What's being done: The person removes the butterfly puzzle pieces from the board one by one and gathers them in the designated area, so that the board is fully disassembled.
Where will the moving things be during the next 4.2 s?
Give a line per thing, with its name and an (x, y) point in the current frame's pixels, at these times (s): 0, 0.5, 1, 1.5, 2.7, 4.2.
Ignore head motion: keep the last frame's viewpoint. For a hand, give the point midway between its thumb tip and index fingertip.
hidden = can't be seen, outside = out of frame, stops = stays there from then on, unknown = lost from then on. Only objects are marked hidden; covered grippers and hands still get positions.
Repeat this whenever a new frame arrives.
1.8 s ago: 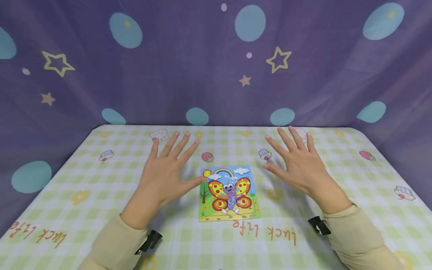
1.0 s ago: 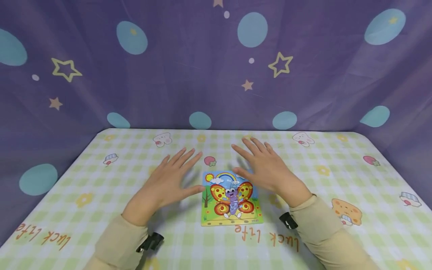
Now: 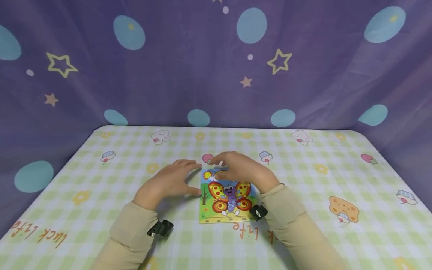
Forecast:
puzzle piece with yellow sun: (213, 180) (213, 180) (212, 179) (211, 179) (211, 178) (218, 169)
right hand: (207, 171) (206, 178) (206, 180) (206, 179) (205, 179) (212, 165)

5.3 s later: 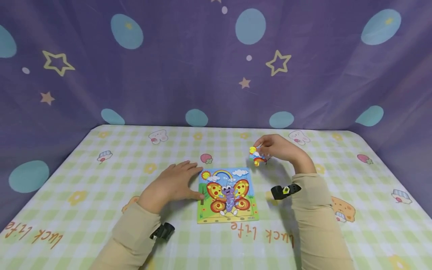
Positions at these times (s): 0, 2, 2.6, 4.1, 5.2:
right hand: (251, 149) (229, 158) (218, 171) (212, 183) (215, 179)

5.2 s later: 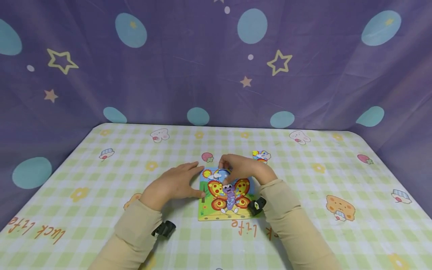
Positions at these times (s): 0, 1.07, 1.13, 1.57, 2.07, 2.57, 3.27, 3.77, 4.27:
blue puzzle piece with rainbow: (225, 173) (228, 168) (229, 167) (239, 161) (253, 162) (264, 157) (275, 156) stops
right hand: (216, 177) (224, 167) (225, 166) (236, 159) (248, 153) (257, 150) (271, 150) (271, 153) (270, 146)

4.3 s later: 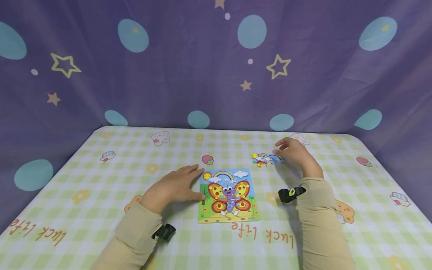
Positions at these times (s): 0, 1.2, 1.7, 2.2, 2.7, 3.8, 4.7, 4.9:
right hand: (269, 149) (242, 163) (235, 174) (235, 181) (234, 180) (234, 179) (234, 178) (235, 176)

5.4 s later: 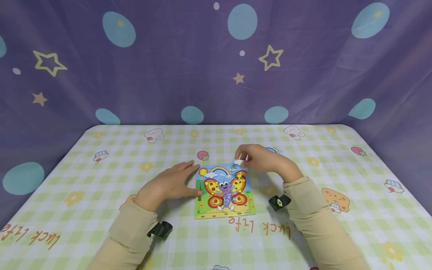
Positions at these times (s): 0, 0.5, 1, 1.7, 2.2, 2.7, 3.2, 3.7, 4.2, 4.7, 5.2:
puzzle piece with cloud and wing tip: (240, 167) (249, 161) (259, 158) (272, 153) (282, 150) (290, 150) (291, 150) (291, 152) stops
right hand: (234, 163) (244, 156) (254, 153) (267, 149) (276, 144) (283, 144) (285, 148) (284, 149) (284, 149) (281, 141) (265, 140)

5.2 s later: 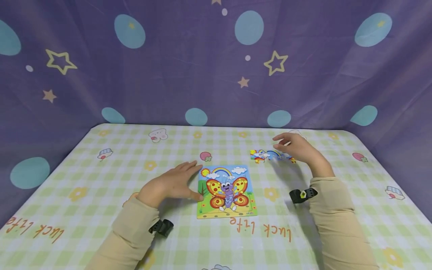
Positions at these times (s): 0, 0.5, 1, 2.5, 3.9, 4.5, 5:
right hand: (268, 143) (250, 149) (231, 158) (201, 183) (205, 185) stops

